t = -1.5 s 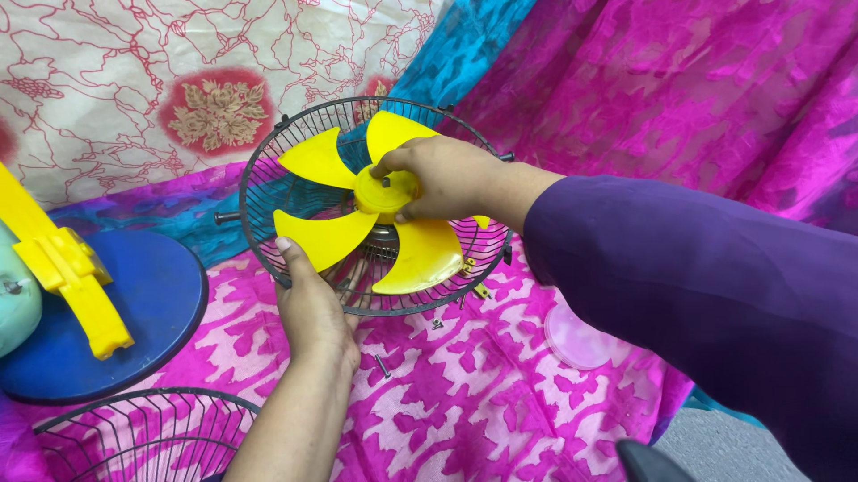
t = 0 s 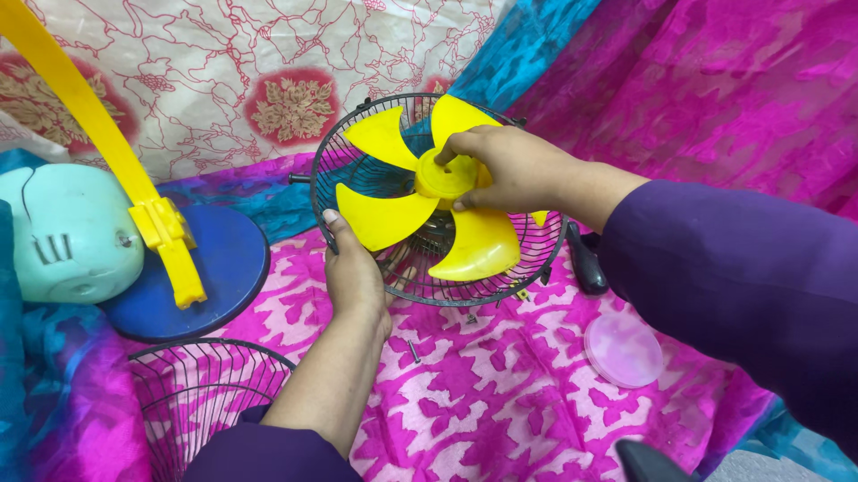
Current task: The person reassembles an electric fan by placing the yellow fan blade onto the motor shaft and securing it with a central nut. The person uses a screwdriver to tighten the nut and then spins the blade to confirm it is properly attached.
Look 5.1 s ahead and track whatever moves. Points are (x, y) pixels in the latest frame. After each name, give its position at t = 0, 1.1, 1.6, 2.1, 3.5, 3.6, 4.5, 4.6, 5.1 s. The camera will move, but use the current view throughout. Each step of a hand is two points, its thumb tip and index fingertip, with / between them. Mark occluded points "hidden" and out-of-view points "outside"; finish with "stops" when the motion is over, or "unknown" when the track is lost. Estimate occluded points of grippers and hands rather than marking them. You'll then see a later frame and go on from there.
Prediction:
yellow five-blade fan propeller: (446, 177) (465, 200) (464, 198) (463, 196) (464, 199) (463, 197) stops
black wire fan guard with motor: (438, 202) (458, 213) (458, 210) (457, 208) (459, 208) (457, 206) stops
left hand: (328, 211)/(359, 219) (345, 202)/(372, 221) (348, 202)/(369, 220) (346, 202)/(370, 217) (345, 201)/(372, 220) (345, 200)/(370, 219) (342, 197)/(371, 217) stops
right hand: (462, 213)/(447, 163) (469, 241)/(439, 172) (471, 239)/(439, 171) (469, 239)/(446, 168) (470, 200)/(483, 201) (469, 190)/(473, 199) (472, 190)/(471, 201) (472, 188)/(470, 200) (460, 190)/(453, 197)

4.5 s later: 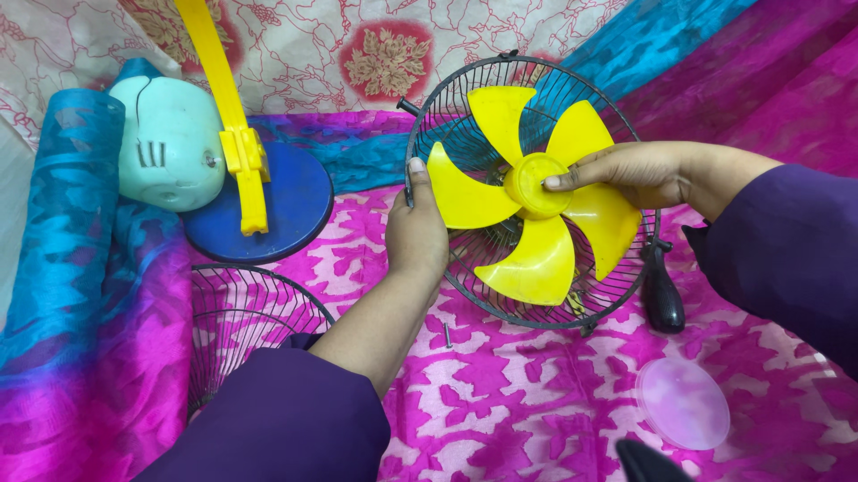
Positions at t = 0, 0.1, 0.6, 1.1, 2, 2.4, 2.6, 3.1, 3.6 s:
left hand: (417, 162)/(438, 190) (417, 162)/(439, 190) (412, 160)/(437, 188) (409, 158)/(433, 186) stops
right hand: (552, 184)/(545, 197) (553, 182)/(545, 195) (540, 182)/(528, 188) (547, 178)/(543, 193) (537, 181)/(530, 192) (544, 179)/(538, 189) (536, 183)/(531, 194) (543, 183)/(550, 203) (541, 182)/(551, 205)

